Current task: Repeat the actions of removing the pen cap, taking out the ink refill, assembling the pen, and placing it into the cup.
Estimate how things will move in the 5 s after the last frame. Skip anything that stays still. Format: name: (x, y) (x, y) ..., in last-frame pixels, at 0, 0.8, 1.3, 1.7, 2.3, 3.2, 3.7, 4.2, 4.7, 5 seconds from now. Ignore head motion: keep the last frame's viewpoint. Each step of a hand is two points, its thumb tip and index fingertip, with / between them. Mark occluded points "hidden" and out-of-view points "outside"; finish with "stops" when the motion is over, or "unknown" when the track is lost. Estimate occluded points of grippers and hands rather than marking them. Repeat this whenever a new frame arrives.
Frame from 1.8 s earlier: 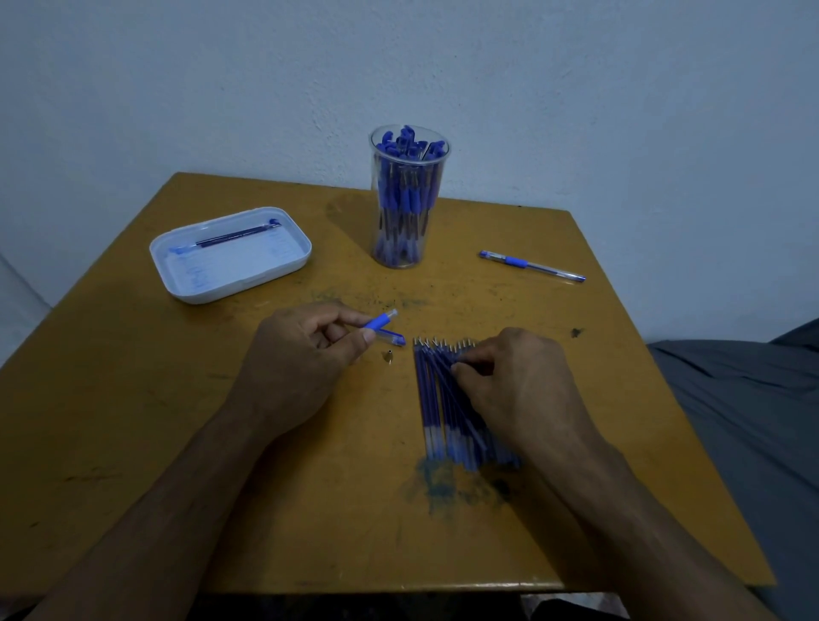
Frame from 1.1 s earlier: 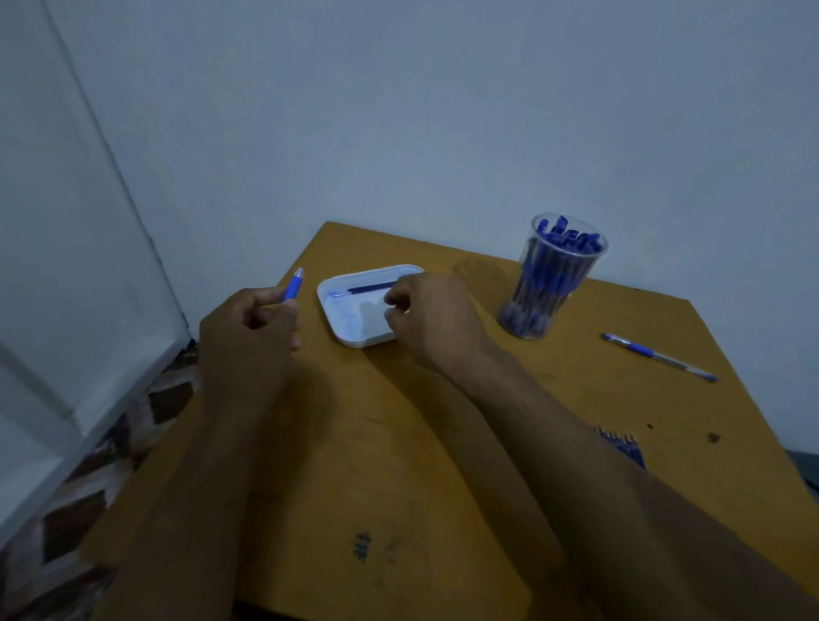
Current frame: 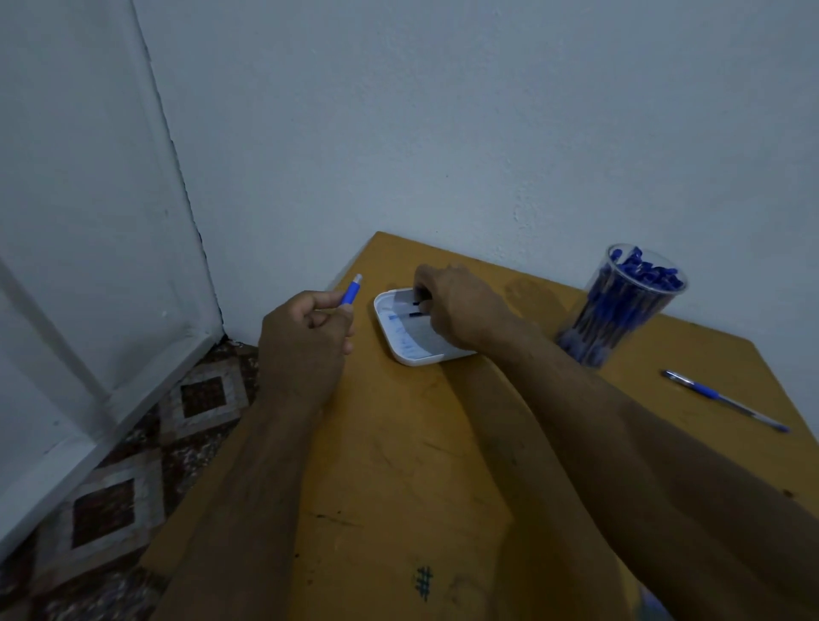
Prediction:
clear pen barrel with blue grip: (351, 293) (575, 407) (604, 437) (606, 435) (609, 436) (595, 427) (597, 435) (602, 440) stops
small metal pen tip: (589, 469) (589, 469) (589, 469) (589, 469) (589, 469) (632, 422) (638, 422) (634, 429) (637, 435) (632, 437)
blue ink refill: (418, 302) (680, 388) (697, 405) (700, 404) (668, 409) (606, 413) hidden hidden hidden hidden
left hand: (342, 298)/(345, 294) (561, 412)/(579, 406) (590, 445)/(606, 434) (593, 443)/(606, 429) (594, 446)/(610, 430) (579, 433)/(597, 424) (582, 441)/(598, 428) (584, 447)/(602, 432) stops
right hand: (428, 298)/(420, 292) (651, 404)/(638, 421) (682, 409)/(661, 421) (686, 405)/(671, 420) (677, 403)/(652, 418) (642, 424)/(639, 424) (650, 423)/(646, 418) (643, 432)/(635, 427) (648, 433)/(636, 427) (652, 420)/(636, 440)

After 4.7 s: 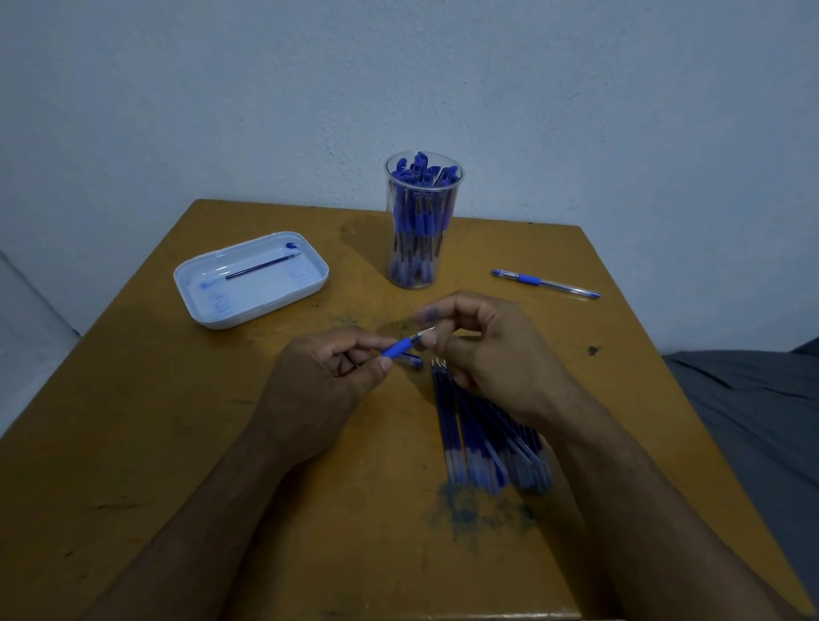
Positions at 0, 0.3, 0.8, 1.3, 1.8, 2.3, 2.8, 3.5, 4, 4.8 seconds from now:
clear pen barrel with blue grip: (397, 350) (397, 349) (400, 350) (399, 352) (373, 326) (364, 323) (385, 331) (395, 331) (394, 335) (427, 296)
blue pen cap: (411, 361) (411, 361) (411, 361) (411, 361) (411, 361) (412, 323) (438, 291) (428, 306) (421, 312) (472, 248)
small metal pen tip: (424, 333) (418, 336) (419, 338) (419, 340) (397, 306) (387, 302) (410, 313) hidden hidden hidden
left hand: (384, 360)/(396, 339) (384, 361)/(394, 339) (388, 362)/(398, 340) (389, 365)/(399, 339) (366, 339)/(370, 315) (356, 335)/(360, 311) (377, 345)/(382, 319) (383, 349)/(388, 321) (381, 350)/(384, 325) (374, 363)/(377, 301)
right hand: (427, 328)/(420, 326) (425, 314)/(424, 338) (423, 318)/(428, 347) (421, 328)/(426, 342) (409, 325)/(412, 317) (406, 321)/(406, 316) (436, 296)/(450, 284) (425, 308)/(433, 294) (418, 315)/(426, 299) (455, 258)/(472, 228)

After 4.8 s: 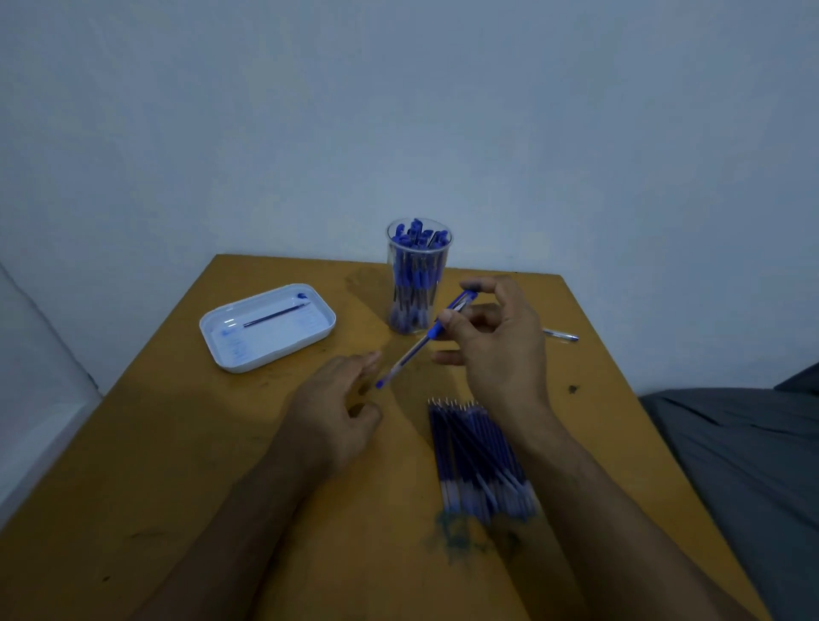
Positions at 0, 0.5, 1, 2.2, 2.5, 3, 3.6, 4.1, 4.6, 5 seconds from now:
clear pen barrel with blue grip: (422, 343) (450, 168) (413, 264) hidden hidden hidden hidden hidden hidden hidden
blue pen cap: (459, 302) (480, 98) hidden hidden hidden hidden hidden hidden hidden hidden
clear pen barrel with blue grip: (558, 335) (558, 335) hidden hidden (444, 395) (397, 385) (396, 381) (384, 371) (352, 357) (376, 383)
blue pen cap: (493, 320) (493, 320) hidden hidden (422, 341) (414, 372) (415, 370) (424, 352) (388, 395) (402, 400)
small metal pen tip: hidden hidden hidden hidden hidden hidden hidden (398, 359) (362, 342) (397, 371)
left hand: (377, 402)/(379, 347) (390, 372)/(387, 348) (389, 371)/(386, 346) (387, 372)/(384, 349) (384, 368)/(388, 372) (395, 392)/(401, 406) (393, 394)/(401, 413) (381, 376)/(396, 378) (348, 366)/(360, 358) (377, 397)/(385, 374)
right hand: (445, 310)/(459, 286) (468, 138)/(469, 103) (423, 222)/(416, 225) (476, 308)/(475, 302) (411, 337)/(417, 360) (398, 377)/(401, 378) (407, 370)/(405, 376) (420, 348)/(417, 353) (391, 395)/(389, 390) (410, 341)/(410, 385)

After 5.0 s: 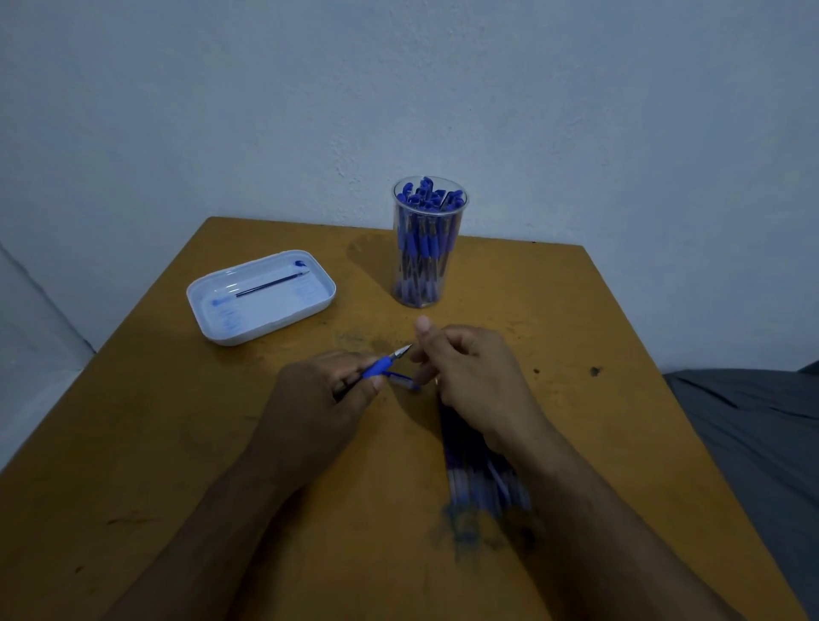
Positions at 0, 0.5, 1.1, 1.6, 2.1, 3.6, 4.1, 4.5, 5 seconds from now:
clear pen barrel with blue grip: (376, 368) (389, 378) (384, 374) (386, 372) (382, 366) stops
small metal pen tip: (402, 350) (418, 363) (407, 360) (415, 354) (427, 336) (397, 402) stops
blue ink refill: hidden hidden hidden hidden (409, 347) (409, 336) (470, 313) (474, 369) (498, 405)
left hand: (379, 377)/(389, 352) (387, 388)/(401, 375) (385, 382)/(396, 363) (386, 380)/(395, 361) (381, 375)/(389, 359) (378, 368)/(388, 352) (375, 372)/(385, 358) stops
right hand: (418, 316)/(416, 366) (415, 362)/(411, 363) (400, 350)/(415, 361) (421, 357)/(410, 350) (428, 334)/(426, 338) (426, 321)/(414, 332) (479, 305)/(475, 290) (476, 369)/(476, 373) (493, 399)/(490, 404)

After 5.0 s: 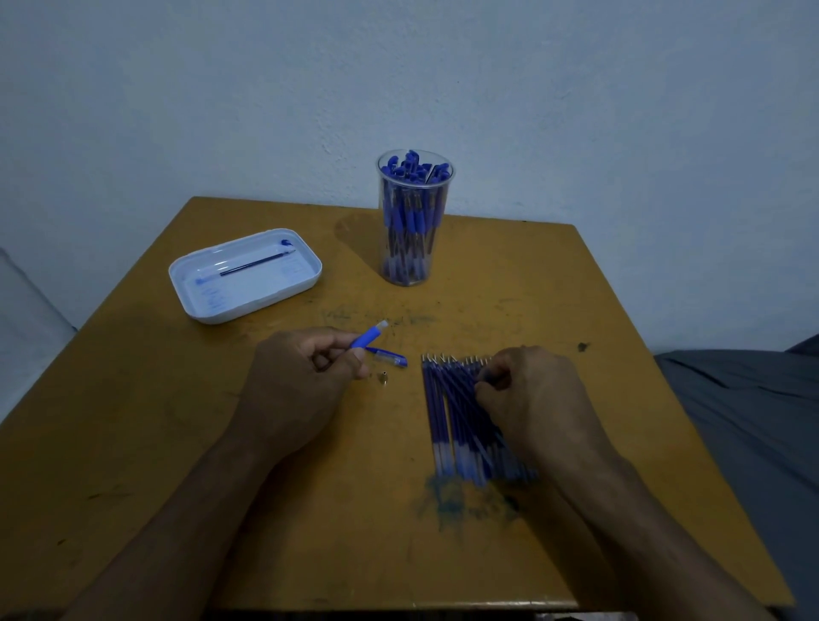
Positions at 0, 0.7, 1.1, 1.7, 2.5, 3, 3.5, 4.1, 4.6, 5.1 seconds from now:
clear pen barrel with blue grip: (366, 337) (367, 338) (282, 292) (85, 259) (185, 251) (338, 293) (374, 313) (383, 316) (383, 317) (346, 300)
blue ink refill: (247, 265) (247, 265) (247, 265) (247, 265) (288, 280) (446, 264) (463, 264) (445, 276) (409, 305) (367, 280)
left hand: (359, 347)/(366, 331) (360, 347)/(368, 333) (279, 299)/(287, 294) (88, 269)/(92, 265) (179, 266)/(191, 260) (337, 304)/(343, 293) (369, 327)/(378, 312) (375, 331)/(387, 313) (376, 331)/(387, 310) (343, 307)/(347, 297)
right hand: (479, 373)/(477, 379) (474, 368)/(476, 374) (390, 354)/(397, 350) (235, 258)/(233, 257) (284, 253)/(261, 256) (420, 270)/(413, 281) (439, 263)/(430, 274) (419, 281)/(414, 287) (418, 286)/(415, 305) (381, 368)/(374, 356)

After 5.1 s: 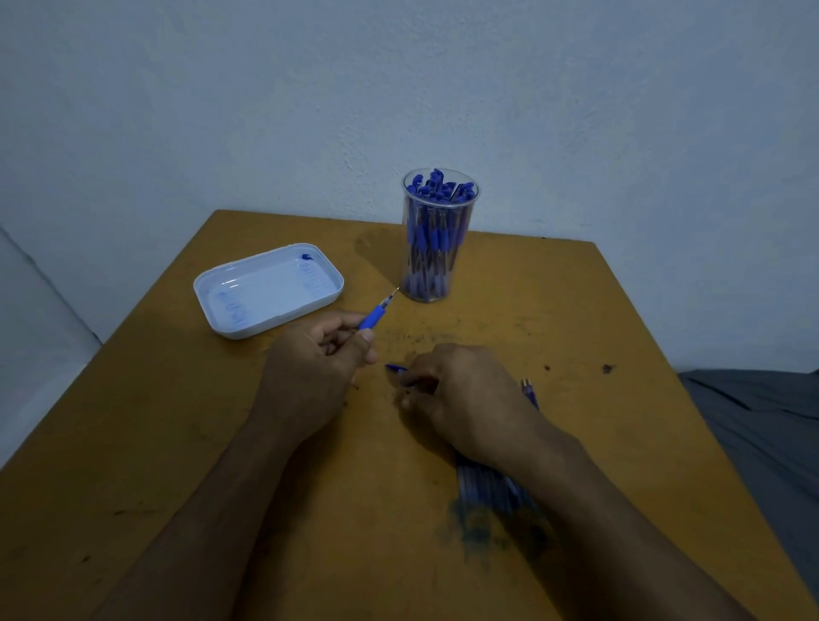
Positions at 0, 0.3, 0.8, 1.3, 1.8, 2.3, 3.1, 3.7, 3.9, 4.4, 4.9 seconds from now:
clear pen barrel with blue grip: (371, 319) (380, 324) (406, 344) (408, 351) (410, 352) (411, 353) (412, 355) (363, 318) (362, 320) (390, 328) (405, 334)
blue pen cap: (398, 370) (398, 370) (398, 370) (398, 370) (398, 370) (398, 370) (398, 370) (398, 370) (404, 370) (444, 315) (453, 304)
small metal pen tip: (404, 393) (406, 375) (448, 320) (444, 329) (433, 339) (433, 342) (434, 345) (383, 297) (382, 300) (415, 310) (432, 319)
blue ink refill: (389, 297) (401, 305) (430, 327) hidden hidden hidden hidden hidden hidden hidden hidden
left hand: (368, 326)/(373, 316) (374, 335)/(381, 322) (394, 355)/(406, 337) (400, 362)/(412, 340) (402, 365)/(415, 340) (402, 368)/(414, 343) (404, 370)/(415, 344) (359, 328)/(361, 312) (357, 328)/(358, 313) (380, 339)/(384, 318) (394, 350)/(399, 322)
right hand: (404, 388)/(396, 375) (411, 368)/(403, 369) (452, 320)/(446, 316) (452, 327)/(445, 326) (439, 321)/(443, 348) (436, 332)/(437, 344) (436, 340)/(434, 342) (410, 357)/(411, 341) (407, 372)/(415, 365) (440, 316)/(436, 305) (459, 303)/(468, 292)

